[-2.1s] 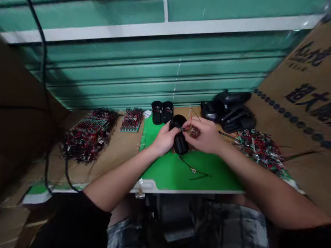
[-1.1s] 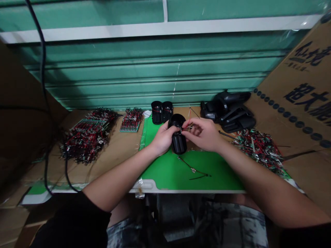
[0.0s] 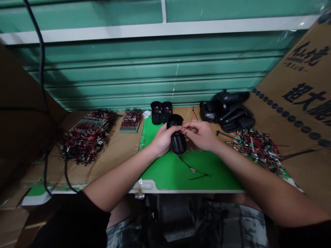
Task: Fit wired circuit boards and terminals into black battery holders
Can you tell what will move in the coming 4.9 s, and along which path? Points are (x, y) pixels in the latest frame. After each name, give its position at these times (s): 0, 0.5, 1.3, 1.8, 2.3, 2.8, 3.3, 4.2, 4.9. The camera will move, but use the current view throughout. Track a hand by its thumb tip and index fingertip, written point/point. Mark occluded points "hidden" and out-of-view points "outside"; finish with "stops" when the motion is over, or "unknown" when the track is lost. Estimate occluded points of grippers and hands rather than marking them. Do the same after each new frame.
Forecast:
black battery holder: (176, 134) (173, 131) (170, 131) (180, 140) (181, 143) (181, 144) (182, 142) (179, 132) (184, 127)
small wired circuit board: (182, 130) (176, 128) (176, 128) (182, 131) (183, 133) (184, 134) (183, 133) hidden hidden
left hand: (183, 127)/(181, 125) (178, 129)/(177, 123) (176, 130)/(177, 126) (187, 140)/(186, 133) (189, 141)/(188, 134) (179, 129)/(190, 140) (179, 131)/(191, 135) (180, 126)/(183, 123) (178, 133)/(180, 124)
right hand: (179, 131)/(181, 132) (190, 118)/(196, 115) (187, 133)/(185, 129) (188, 126)/(185, 129) (182, 130)/(184, 130) (185, 128)/(184, 129) (186, 126)/(184, 128) (179, 155)/(177, 125) (184, 142)/(180, 118)

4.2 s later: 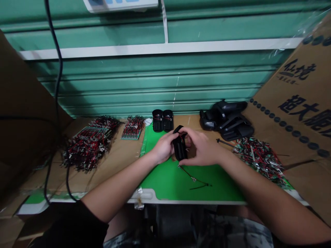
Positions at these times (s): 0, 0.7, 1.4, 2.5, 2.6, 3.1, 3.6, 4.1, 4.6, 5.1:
black battery holder: (179, 143) (184, 137) (178, 124) (177, 119) stops
black battery holder: (207, 121) (207, 121) (207, 121) (207, 121) (207, 121) (204, 120) (177, 134) (163, 125) (166, 130) (159, 125)
small wired circuit board: (193, 179) (193, 179) (193, 179) (193, 179) (193, 179) (193, 179) (193, 179) (193, 179) (183, 169) (188, 134)
left hand: (181, 134)/(184, 131) (179, 141)/(180, 132) (178, 143)/(180, 135) (180, 146)/(182, 138) (180, 146)/(181, 139) (179, 144)/(180, 139) (183, 141)/(176, 121) (175, 128)/(174, 129) (179, 135)/(174, 131) (176, 127)/(170, 124)
right hand: (180, 164)/(178, 133) (185, 150)/(180, 126) (182, 133)/(184, 131) (187, 132)/(184, 129) (194, 127)/(193, 122) (204, 129)/(207, 125) (188, 131)/(188, 125) (179, 150)/(187, 153) (183, 172)/(187, 173) (188, 128)/(194, 131)

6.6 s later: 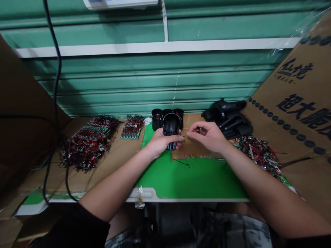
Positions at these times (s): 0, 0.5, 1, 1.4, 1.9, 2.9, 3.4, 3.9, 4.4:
black battery holder: (171, 130) (162, 128) (164, 129) (166, 130) (168, 130) (178, 135) stops
small wired circuit board: (184, 143) (182, 138) (182, 136) (191, 133) (188, 129) (191, 135) (191, 137) (189, 137) (183, 134)
left hand: (185, 138)/(181, 132) (176, 128)/(173, 125) (178, 129)/(174, 126) (181, 132)/(176, 128) (182, 134)/(179, 129) (184, 132)/(182, 134) (184, 131)/(180, 135) (183, 133)/(181, 135) (184, 133)/(180, 132)
right hand: (186, 133)/(189, 135) (182, 138)/(191, 121) (178, 143)/(181, 132) (183, 135)/(183, 133) (184, 132)/(182, 131) (184, 134)/(181, 130) (184, 135)/(181, 132) (185, 136)/(180, 134) (181, 134)/(184, 137)

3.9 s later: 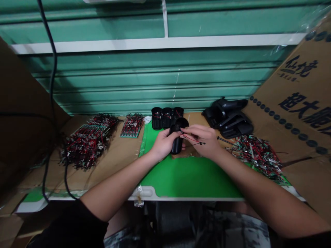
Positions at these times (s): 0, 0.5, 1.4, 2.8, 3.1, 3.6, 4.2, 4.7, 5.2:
black battery holder: (177, 135) (177, 135) (178, 136) (180, 144) (180, 144) (180, 143) (181, 135) (191, 123) (189, 118)
small wired circuit board: (189, 136) (183, 133) (183, 135) (183, 133) (184, 133) (183, 133) (188, 125) (191, 120) (188, 114)
left hand: (183, 132)/(181, 134) (184, 132)/(180, 130) (183, 133)/(182, 132) (187, 138)/(186, 132) (187, 138)/(187, 132) (184, 135)/(184, 134) (182, 133)/(181, 128) (183, 139)/(181, 135) (184, 139)/(181, 137)
right hand: (184, 135)/(180, 133) (181, 133)/(184, 136) (180, 134)/(186, 141) (190, 129)/(185, 130) (189, 129)/(186, 130) (186, 132)/(184, 131) (178, 155)/(179, 126) (190, 136)/(189, 117) (194, 124)/(196, 113)

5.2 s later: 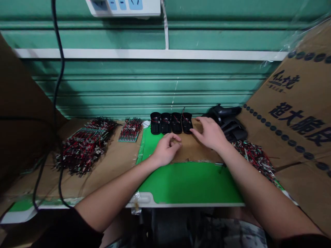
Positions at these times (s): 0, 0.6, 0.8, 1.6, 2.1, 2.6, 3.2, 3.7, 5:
black battery holder: hidden (223, 118) (221, 120) (173, 143) (175, 150) (178, 151) (181, 152) stops
panel of wired circuit boards: (130, 130) (130, 130) (130, 130) (130, 130) (132, 127) (131, 125) (173, 121) (178, 124) (169, 123)
left hand: (182, 144)/(180, 141) (182, 144)/(181, 144) (182, 145)/(181, 144) (156, 125)/(155, 130) (144, 134)/(124, 124) (143, 131)/(118, 119) (181, 135)/(161, 120) (183, 136)/(178, 135) (180, 133)/(173, 131)
right hand: (192, 129)/(194, 119) (215, 117)/(220, 116) (216, 117)/(218, 118) (177, 158)/(179, 162) (173, 166)/(169, 153) (175, 167)/(172, 154) (175, 146)/(177, 141) (181, 136)/(185, 139) (186, 130)/(188, 135)

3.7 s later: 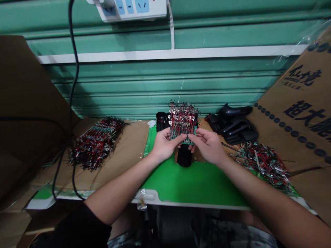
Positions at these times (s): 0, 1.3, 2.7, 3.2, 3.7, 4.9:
panel of wired circuit boards: (183, 124) (175, 122) (169, 122) (170, 122) (163, 117) (164, 122)
left hand: (188, 135)/(183, 135) (185, 133)/(178, 130) (180, 132)/(174, 127) (181, 134)/(175, 128) (179, 131)/(175, 124) (175, 131)/(174, 119)
right hand: (186, 135)/(190, 139) (192, 129)/(193, 135) (199, 128)/(203, 132) (194, 131)/(199, 134) (196, 132)/(203, 135) (203, 134)/(209, 137)

